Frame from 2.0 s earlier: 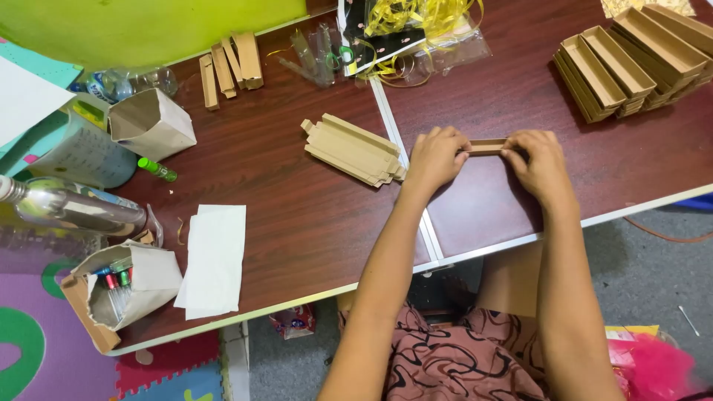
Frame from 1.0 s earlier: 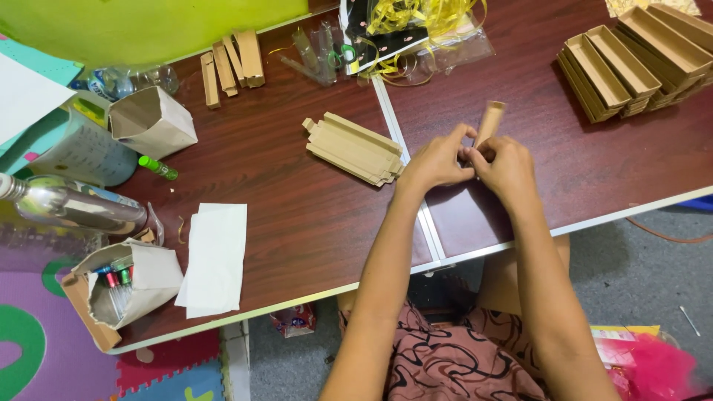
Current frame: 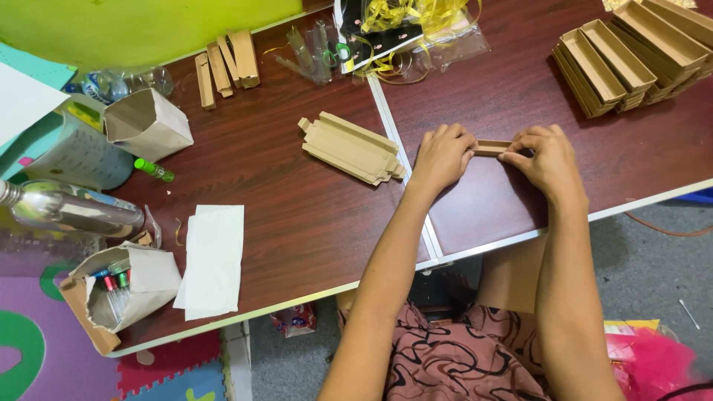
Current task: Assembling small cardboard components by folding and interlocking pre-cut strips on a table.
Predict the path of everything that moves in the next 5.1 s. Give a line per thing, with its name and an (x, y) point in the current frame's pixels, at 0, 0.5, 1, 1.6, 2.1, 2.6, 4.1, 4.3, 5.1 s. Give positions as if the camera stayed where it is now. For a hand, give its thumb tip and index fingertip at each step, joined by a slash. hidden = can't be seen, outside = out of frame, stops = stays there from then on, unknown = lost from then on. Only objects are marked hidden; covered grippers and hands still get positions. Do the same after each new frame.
narrow brown cardboard tray: (491, 148) (492, 145) (491, 149) (504, 140) (484, 123) (472, 140) (487, 153) stops
left hand: (472, 156)/(472, 152) (463, 148)/(466, 148) (462, 156)/(472, 135) (459, 156)/(459, 151) (461, 162)/(462, 152) (461, 155)/(466, 142) (462, 160)/(465, 140) (461, 159)/(464, 146) (468, 159)/(466, 156)
right hand: (503, 158)/(509, 155) (507, 156)/(516, 153) (488, 159)/(488, 154) (480, 155)/(479, 151) (469, 161)/(467, 155) (481, 173)/(494, 170) (494, 162)/(494, 157) (487, 160)/(485, 153) (501, 156)/(501, 153)

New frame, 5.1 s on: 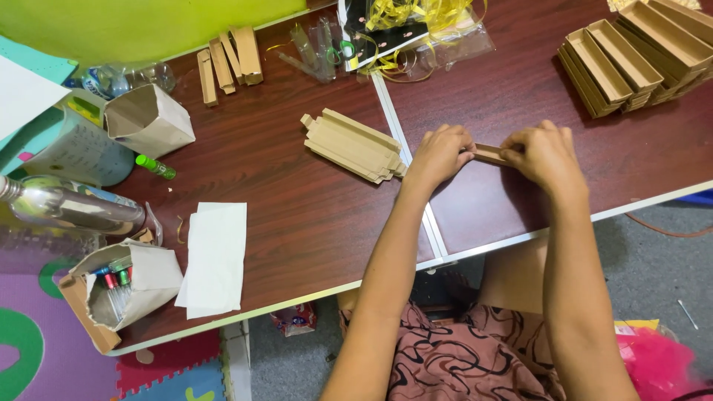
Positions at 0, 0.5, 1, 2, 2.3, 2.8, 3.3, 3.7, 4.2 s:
narrow brown cardboard tray: (491, 155) (499, 154) (499, 150) (487, 137) (490, 136) (501, 146) (496, 152) (485, 147) (475, 142)
left hand: (471, 158)/(470, 155) (473, 155)/(472, 152) (470, 154)/(467, 151) (474, 156)/(487, 156) (484, 161)/(481, 160) (466, 157)/(471, 162) (485, 152)/(486, 152) (488, 156)/(493, 153) (488, 161)/(497, 156)
right hand: (504, 156)/(505, 153) (527, 154)/(528, 152) (526, 160)/(529, 156) (478, 185)/(482, 180) (486, 187)/(491, 173) (536, 154)/(543, 145) (513, 165)/(529, 155) (506, 169)/(526, 156) (504, 173)/(508, 167)

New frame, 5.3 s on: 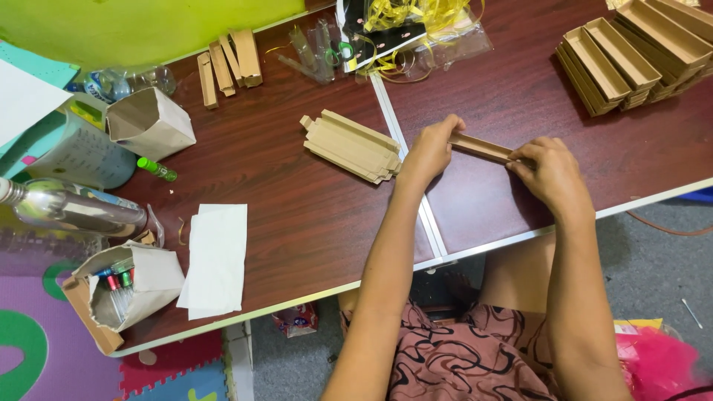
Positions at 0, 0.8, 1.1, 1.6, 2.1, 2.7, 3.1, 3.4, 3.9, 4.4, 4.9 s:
narrow brown cardboard tray: (485, 149) (484, 151) (498, 153) (487, 148) (480, 157) (495, 154) (504, 156) (508, 159) (487, 147) (487, 136) (499, 149)
left hand: (441, 146)/(462, 132) (468, 157)/(473, 156) (469, 152)/(471, 151) (459, 146)/(472, 134) (443, 136)/(456, 123) (456, 152)/(460, 142) (474, 156)/(475, 160) (493, 162)/(495, 160) (481, 158)/(486, 152) (486, 155)/(482, 150) (474, 159)/(479, 154)
right hand: (509, 165)/(512, 160) (490, 162)/(488, 156) (525, 165)/(522, 159) (508, 182)/(513, 174) (501, 194)/(505, 191) (540, 167)/(533, 163) (534, 165)/(533, 161) (524, 168)/(524, 162) (494, 179)/(499, 174) (479, 186)/(488, 168) (518, 163)/(523, 152)

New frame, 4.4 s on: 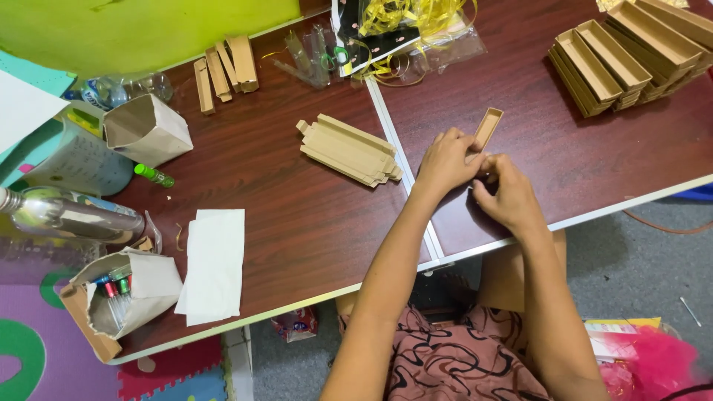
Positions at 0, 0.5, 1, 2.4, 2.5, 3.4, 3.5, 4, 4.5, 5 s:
narrow brown cardboard tray: (482, 137) (494, 150) stops
left hand: (481, 156)/(477, 151) (470, 160)/(475, 155) (452, 152)/(462, 138) (460, 151)/(471, 141) (460, 150)/(470, 140) (461, 150)/(463, 131) (456, 148)/(458, 128) (459, 146)/(463, 135) (469, 150)/(474, 146) (468, 151)/(474, 129)
right hand: (475, 186)/(484, 169) (514, 163)/(519, 152) (523, 161)/(522, 154) (519, 158)/(518, 146) (519, 157)/(519, 144) (528, 156)/(532, 141) (525, 156)/(530, 142) (524, 153)/(527, 140) (514, 156)/(516, 151) (507, 159)/(512, 155)

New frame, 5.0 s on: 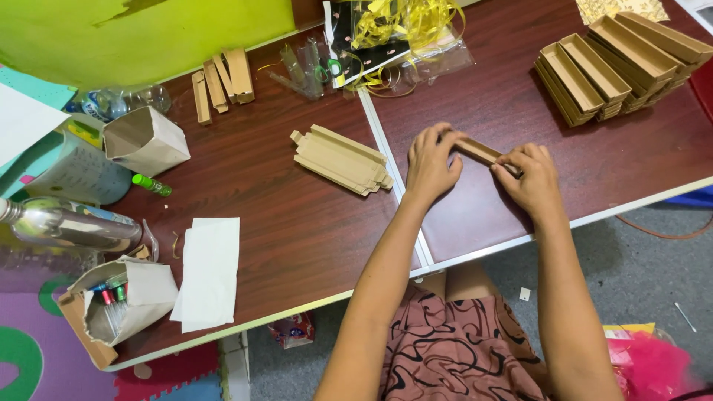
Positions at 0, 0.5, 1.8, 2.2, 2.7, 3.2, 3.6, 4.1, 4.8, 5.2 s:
narrow brown cardboard tray: (483, 154) (483, 150) (554, 93) (596, 54) (591, 63) hidden hidden hidden hidden hidden
tall stack of cardboard trays: (598, 75) (598, 75) (598, 75) (598, 75) (598, 75) (551, 81) (564, 86) (570, 84) (568, 83) (576, 75)
left hand: (458, 160)/(463, 138) (459, 153)/(457, 118) (453, 158)/(457, 118) (452, 159)/(460, 122) (452, 158)/(460, 124) (453, 159)/(463, 127) (490, 152)/(492, 133) (543, 125)/(533, 100) (568, 126)/(560, 100) (583, 107)/(581, 87)
right hand: (496, 168)/(500, 164) (483, 179)/(503, 162) (586, 130)/(580, 126) (612, 81)/(614, 80) (612, 90)/(614, 83) (545, 90)/(573, 55) (603, 116)/(603, 111) (616, 117)/(617, 104) (589, 123)/(607, 98) (581, 113)/(588, 109)

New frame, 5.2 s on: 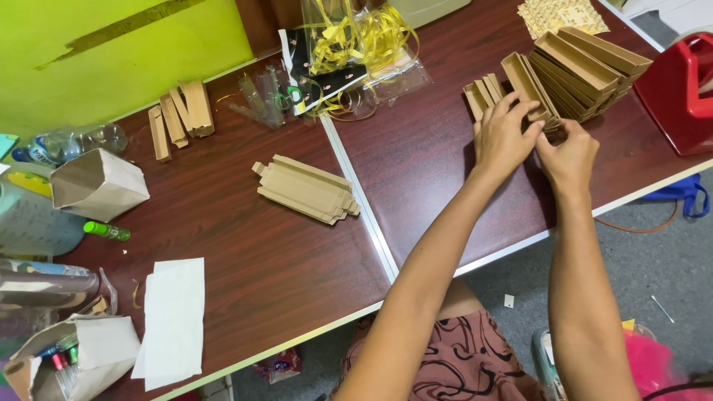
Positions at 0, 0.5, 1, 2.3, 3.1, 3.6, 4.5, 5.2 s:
short stack of cardboard trays: (485, 101) (485, 101) (485, 101) (496, 113) (495, 106) (492, 106) (504, 107) (513, 110)
narrow brown cardboard tray: hidden hidden hidden (483, 115) (485, 103) (482, 104) (490, 95) (482, 88)
left hand: (541, 123)/(537, 103) (551, 119)/(551, 91) (536, 117)/(555, 87) (487, 145)/(490, 114) (495, 142)/(491, 136) (488, 147)/(489, 139) (501, 132)/(496, 123) (492, 126)/(489, 118)
right hand: (540, 127)/(547, 122) (548, 125)/(566, 110) (541, 121)/(565, 114) (531, 134)/(530, 126) (505, 138)/(514, 122) (500, 139)/(514, 126) (520, 129)/(522, 120) (520, 136)/(524, 128)

